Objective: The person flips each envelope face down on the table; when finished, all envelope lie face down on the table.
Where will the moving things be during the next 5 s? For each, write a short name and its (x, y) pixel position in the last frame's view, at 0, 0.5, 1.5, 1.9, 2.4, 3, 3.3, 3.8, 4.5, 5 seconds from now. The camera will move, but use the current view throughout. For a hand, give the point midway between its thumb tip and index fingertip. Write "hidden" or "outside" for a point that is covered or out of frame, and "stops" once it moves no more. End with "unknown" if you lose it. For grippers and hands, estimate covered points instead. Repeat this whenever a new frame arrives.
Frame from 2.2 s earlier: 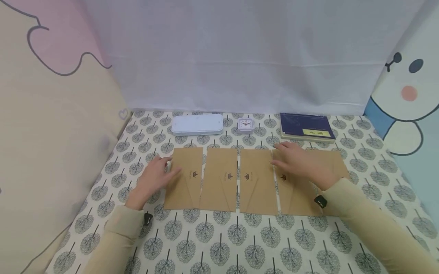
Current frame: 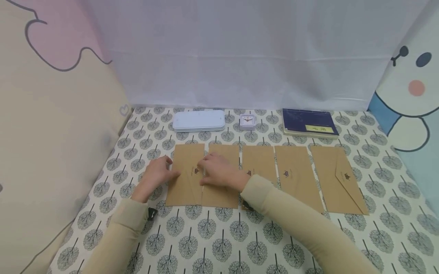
brown paper envelope: (186, 174) (186, 174) (186, 174) (185, 172) (185, 169) (187, 167) (188, 167) (188, 163) (184, 164) (184, 168)
left hand: (174, 168) (173, 168) (174, 172) (170, 168) (173, 155) (181, 152) (187, 159) (188, 158) (182, 156) (176, 163)
right hand: (198, 175) (198, 176) (198, 175) (198, 177) (191, 173) (186, 163) (186, 162) (185, 154) (188, 154) (197, 165)

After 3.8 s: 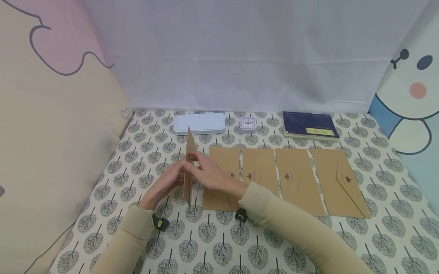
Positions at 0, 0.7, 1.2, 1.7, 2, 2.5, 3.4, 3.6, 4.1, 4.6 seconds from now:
brown paper envelope: (189, 166) (184, 167) (185, 171) (184, 176) stops
left hand: (188, 160) (182, 159) (176, 165) (173, 169) (174, 170) (173, 171) (203, 170) (207, 173) (209, 174) (211, 176)
right hand: (185, 157) (188, 157) (197, 167) (196, 181) (197, 182) (197, 181) (218, 174) (224, 174) (231, 178) (230, 173)

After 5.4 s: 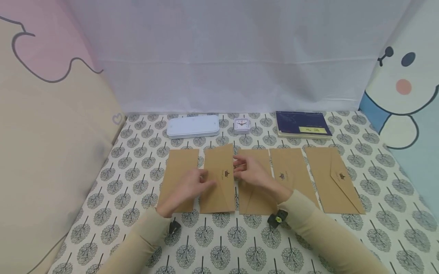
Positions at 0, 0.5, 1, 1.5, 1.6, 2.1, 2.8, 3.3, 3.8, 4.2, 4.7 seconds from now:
brown paper envelope: (218, 179) (218, 177) (218, 175) (213, 173) (213, 171) (214, 171) (218, 178) stops
left hand: (210, 183) (217, 175) (219, 168) (212, 166) (210, 167) (205, 165) (203, 175) (201, 186) (201, 186) (217, 176) (238, 177)
right hand: (232, 165) (231, 165) (219, 170) (214, 168) (214, 168) (220, 169) (226, 173) (225, 176) (226, 175) (239, 171) (259, 172)

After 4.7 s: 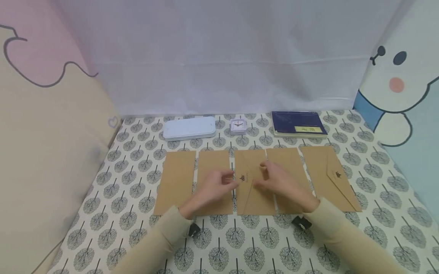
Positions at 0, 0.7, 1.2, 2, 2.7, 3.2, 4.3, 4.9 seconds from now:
left hand: (235, 177) (239, 178) (240, 178) (245, 177) (251, 171) (252, 167) (249, 165) (242, 166)
right hand: (256, 173) (261, 171) (266, 171) (264, 175) (252, 179) (252, 174) (253, 172) (260, 172)

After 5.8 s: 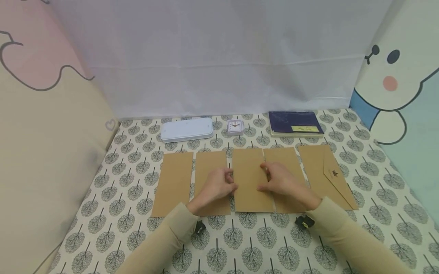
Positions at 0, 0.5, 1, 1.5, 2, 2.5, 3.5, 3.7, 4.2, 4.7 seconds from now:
left hand: (234, 178) (235, 180) (256, 175) (274, 180) (276, 181) (277, 188) (283, 182) (285, 179) (291, 175) (294, 169)
right hand: (258, 176) (261, 176) (277, 172) (289, 175) (291, 176) (294, 172) (298, 173) (295, 177) (289, 176) (288, 176)

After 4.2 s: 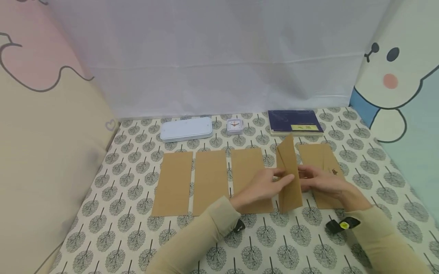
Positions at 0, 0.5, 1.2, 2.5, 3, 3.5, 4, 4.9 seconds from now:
left hand: (290, 174) (293, 168) (281, 165) (273, 181) (276, 178) (310, 178) (319, 177) (321, 181)
right hand: (288, 175) (288, 176) (290, 174) (293, 179) (300, 175) (325, 171) (339, 175) (344, 171)

